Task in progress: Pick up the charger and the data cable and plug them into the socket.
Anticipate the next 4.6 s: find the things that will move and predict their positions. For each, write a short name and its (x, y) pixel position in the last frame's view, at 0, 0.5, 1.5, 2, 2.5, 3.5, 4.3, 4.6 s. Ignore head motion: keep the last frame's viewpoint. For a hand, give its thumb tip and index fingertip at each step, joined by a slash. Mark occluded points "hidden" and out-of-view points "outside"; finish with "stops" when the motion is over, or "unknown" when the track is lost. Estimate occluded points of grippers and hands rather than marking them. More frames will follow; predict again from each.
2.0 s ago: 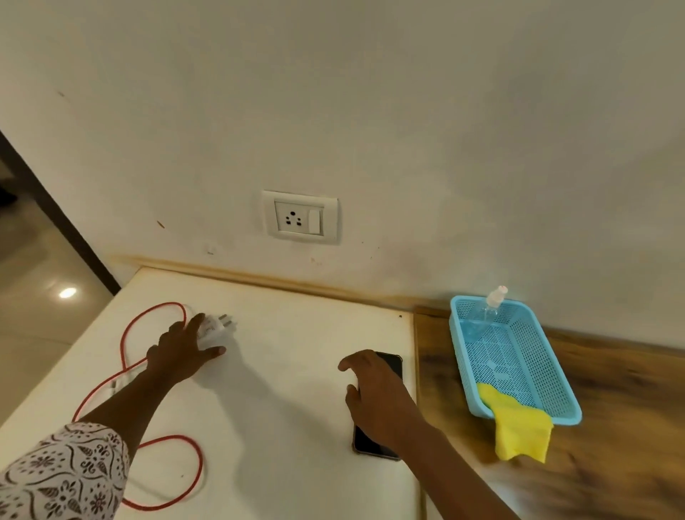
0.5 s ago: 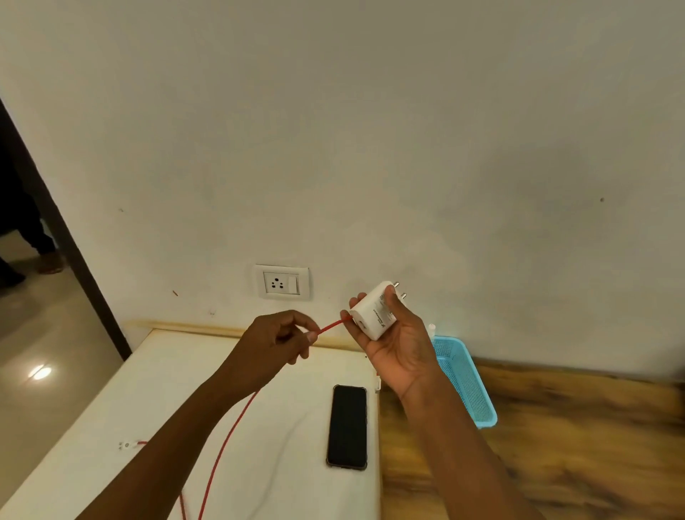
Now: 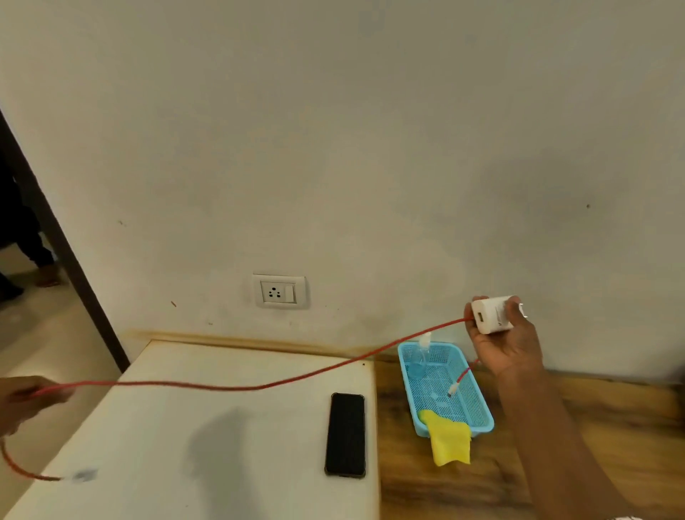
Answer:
white charger adapter: (493, 314) (455, 319) (390, 431) (389, 370) (376, 362) (367, 357) (351, 355) (334, 345)
red data cable: (241, 388) (315, 372) outside outside outside outside outside outside
right hand: (503, 293)/(498, 302) (448, 296)/(444, 300) (368, 396)/(377, 398) (389, 345)/(381, 347) (379, 339)/(374, 339) (365, 335)/(368, 340) (348, 321)/(349, 332) (340, 319)/(336, 334)

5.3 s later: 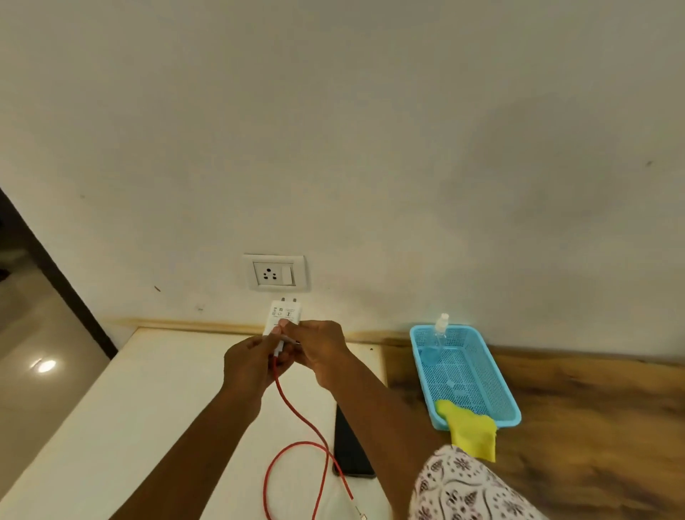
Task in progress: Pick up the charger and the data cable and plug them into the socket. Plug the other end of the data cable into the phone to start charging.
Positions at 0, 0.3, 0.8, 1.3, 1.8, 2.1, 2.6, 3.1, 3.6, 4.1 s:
white charger adapter: (281, 318) (267, 301) (266, 292) stops
red data cable: (321, 488) outside outside outside outside outside outside (219, 502) (203, 500) (207, 498)
left hand: (279, 330)/(282, 336) (267, 311)/(270, 318) (264, 302)/(264, 307) (265, 289)/(265, 298) (250, 341)/(235, 341) (359, 502)/(359, 474) outside (233, 514)/outside (329, 461)/(323, 451) (340, 453)/(328, 438)
right hand: (278, 327)/(283, 329) (263, 308)/(270, 313) (261, 296)/(272, 302) (267, 283)/(276, 292) (329, 440)/(342, 423) (344, 493)/(353, 469) outside outside (351, 482)/(355, 482) (360, 478)/(364, 477)

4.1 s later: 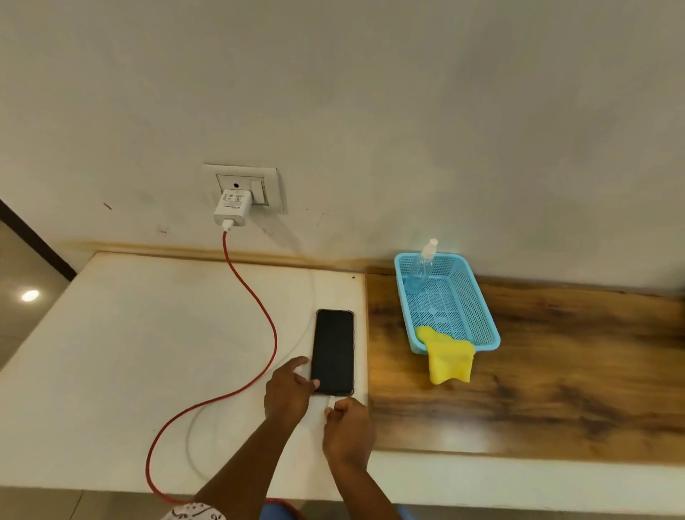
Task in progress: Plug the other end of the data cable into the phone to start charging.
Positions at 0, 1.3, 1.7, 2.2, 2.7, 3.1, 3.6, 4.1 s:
right hand: (336, 397)/(341, 396) (337, 406)/(340, 400) (333, 404)/(339, 398) (336, 412)/(339, 408) (328, 407)/(331, 408) (328, 405)/(332, 405) (330, 401)/(336, 397) (331, 399)/(338, 397)

